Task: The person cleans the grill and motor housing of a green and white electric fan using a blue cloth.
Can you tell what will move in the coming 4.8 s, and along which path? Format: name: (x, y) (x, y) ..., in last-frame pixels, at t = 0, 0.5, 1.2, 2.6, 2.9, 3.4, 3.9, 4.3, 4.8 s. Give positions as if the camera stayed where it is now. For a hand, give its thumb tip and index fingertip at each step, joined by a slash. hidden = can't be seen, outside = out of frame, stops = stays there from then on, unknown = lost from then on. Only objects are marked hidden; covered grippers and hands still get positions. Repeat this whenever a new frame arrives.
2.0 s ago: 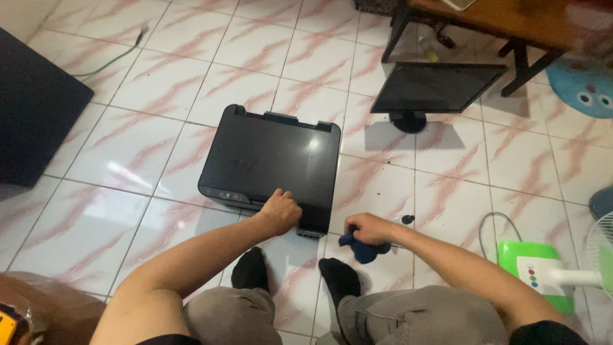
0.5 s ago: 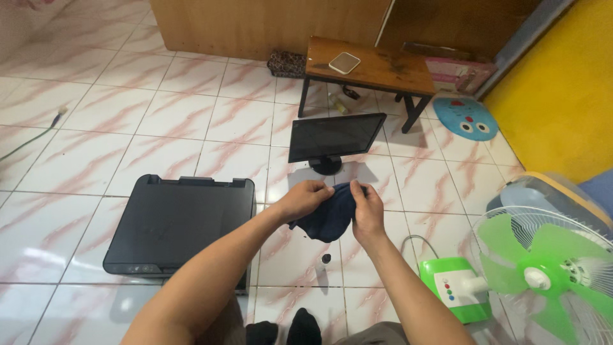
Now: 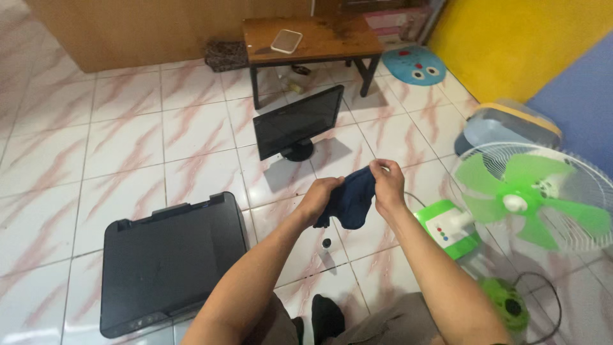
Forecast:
dark blue cloth: (351, 200) (358, 242) (363, 260) (556, 297) (519, 291) (480, 232) (460, 232) (425, 248) (400, 245)
green and white electric fan: (508, 204) (508, 204) (508, 204) (508, 204) (508, 204) (501, 201) (501, 208) (433, 215) (409, 214)
left hand: (341, 178)/(346, 193) (346, 215)/(339, 222) (386, 242)/(379, 239) (452, 175)/(445, 169) (442, 184)/(435, 175) (451, 161)/(449, 149) (450, 153)/(453, 145) (381, 182)/(375, 177) (348, 206)/(341, 202)
right hand: (373, 163)/(376, 161) (355, 224)/(357, 210) (370, 260)/(368, 237) (584, 262)/(606, 258) (516, 248)/(526, 244) (474, 204)/(490, 198) (454, 210)/(468, 202) (407, 227)/(414, 214) (385, 224)/(390, 212)

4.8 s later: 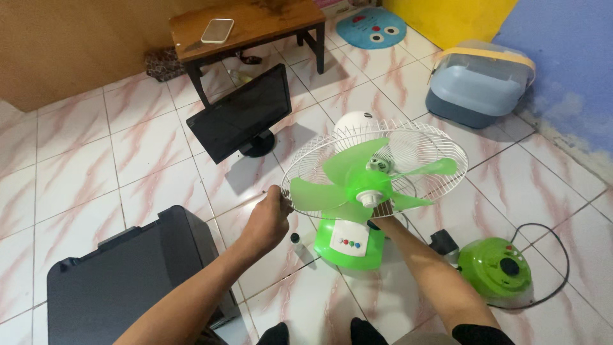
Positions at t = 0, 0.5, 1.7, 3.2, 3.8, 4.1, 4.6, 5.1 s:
dark blue cloth: (373, 225) (377, 231) (509, 183) (418, 193) (402, 181) (415, 177) (442, 197) (420, 190)
green and white electric fan: (366, 194) (359, 208) (365, 242) (369, 225) (355, 213) (357, 223) (374, 224) (385, 218)
left hand: (288, 203)/(279, 201) (276, 210)/(277, 199) (363, 186)/(357, 157) (362, 179)/(371, 161) (358, 178)/(368, 164) (357, 182)/(369, 167) (362, 184)/(372, 171) (374, 183)/(383, 160)
right hand: (353, 207)/(356, 193) (353, 215)/(354, 202) (504, 167)/(548, 143) (413, 195)/(407, 161) (422, 177)/(413, 155) (437, 178)/(429, 158) (460, 204)/(466, 175) (413, 200)/(439, 154)

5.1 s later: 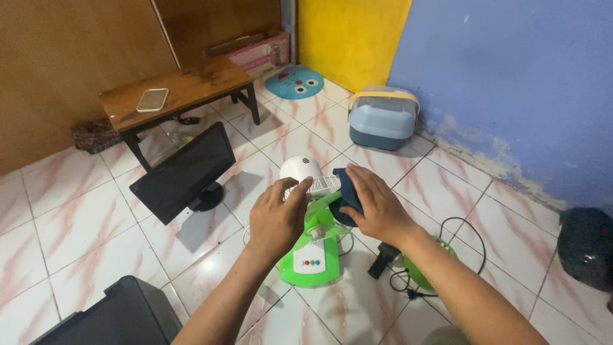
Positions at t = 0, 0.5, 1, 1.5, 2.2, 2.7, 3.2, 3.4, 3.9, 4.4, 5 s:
dark blue cloth: (346, 198) (346, 188) (359, 197) (384, 199) (375, 200) (415, 207) (383, 208) (378, 198) (381, 207) (399, 174) (335, 180)
right hand: (344, 208)/(351, 167) (367, 190)/(357, 171) (380, 201)/(367, 180) (383, 198)/(385, 170) (377, 201)/(381, 189) (409, 198)/(415, 185) (374, 207)/(381, 183) (369, 192)/(385, 180) (385, 203)/(387, 186) (402, 171)/(410, 156) (324, 200)/(325, 178)

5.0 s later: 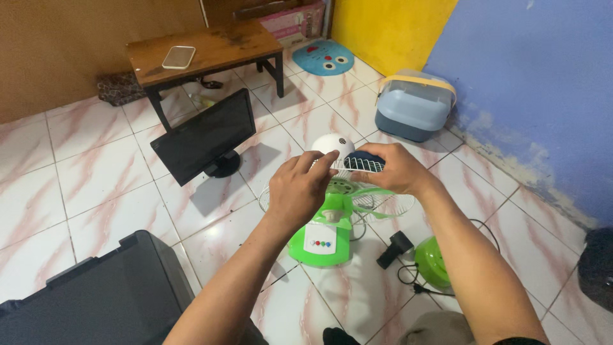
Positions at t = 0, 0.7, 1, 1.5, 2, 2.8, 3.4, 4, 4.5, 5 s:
dark blue cloth: (364, 162) (368, 167) (384, 163) (381, 176) (412, 173) (418, 182) (355, 162) (413, 190) (349, 197) (349, 193)
green and white electric fan: (329, 202) (333, 205) (335, 203) (337, 201) (341, 199) (331, 207) (325, 214) (317, 221) (330, 209) (330, 206)
left hand: (335, 171)/(336, 154) (335, 174)/(338, 155) (333, 171)/(335, 154) (334, 172)/(338, 156) (336, 171)/(338, 154) (333, 174)/(333, 156) (304, 185)/(315, 168) (301, 201)/(292, 177) (310, 208)/(309, 194) (303, 211)/(314, 192)
right hand: (351, 182)/(353, 160) (367, 187)/(354, 159) (361, 180)/(387, 162) (392, 207)/(378, 169) (403, 186)/(419, 174) (410, 189)/(417, 179) (354, 185)/(343, 163) (409, 195)/(414, 174) (349, 213)/(350, 196) (349, 206)/(347, 189)

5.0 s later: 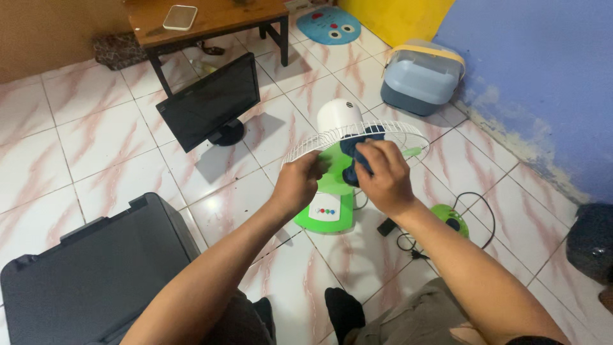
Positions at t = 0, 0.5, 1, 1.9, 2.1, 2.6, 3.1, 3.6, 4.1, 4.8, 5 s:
dark blue cloth: (358, 155) (338, 170) (344, 172) (356, 160) (347, 181) (351, 184) (373, 183) (373, 183) (354, 167) (385, 166) (396, 166)
left hand: (312, 174)/(323, 156) (323, 174)/(325, 162) (311, 180)/(323, 162) (314, 179)/(320, 159) (310, 179)/(318, 161) (311, 178)/(316, 165) (313, 177)/(315, 158) (305, 174)/(307, 156) (312, 174)/(314, 165) stops
right hand: (357, 168)/(357, 151) (341, 177)/(336, 164) (342, 187)/(331, 177) (345, 187)/(341, 169) (333, 197)/(327, 181) (353, 200)/(346, 189) (371, 196)/(363, 182) (372, 193)/(367, 175) (358, 182)/(350, 161) (398, 161)/(398, 164) (413, 164)/(409, 159)

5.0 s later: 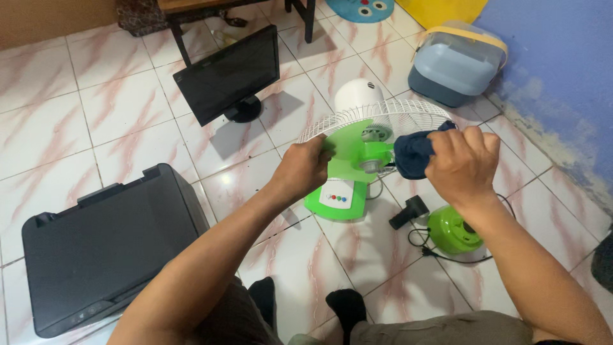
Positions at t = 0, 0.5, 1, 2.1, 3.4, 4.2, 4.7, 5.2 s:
dark blue cloth: (418, 153) (483, 157) (415, 161) (393, 123) (388, 155) (407, 152) (387, 156) (478, 163)
green and white electric fan: (358, 153) (362, 153) (372, 148) (364, 147) (363, 153) (358, 152) (362, 153) (368, 149)
left hand: (326, 155)/(327, 149) (329, 154)/(311, 152) (403, 155)/(406, 127) (332, 152)/(340, 129) (339, 155)/(354, 137) (335, 153)/(350, 132) (349, 153)/(358, 140) (325, 147)/(318, 155)
right hand: (437, 153)/(434, 146) (491, 156)/(504, 154) (417, 163)/(428, 150) (387, 142)/(383, 121) (385, 146)/(401, 137) (402, 156)/(421, 133) (388, 151)/(403, 142) (493, 145)/(501, 140)

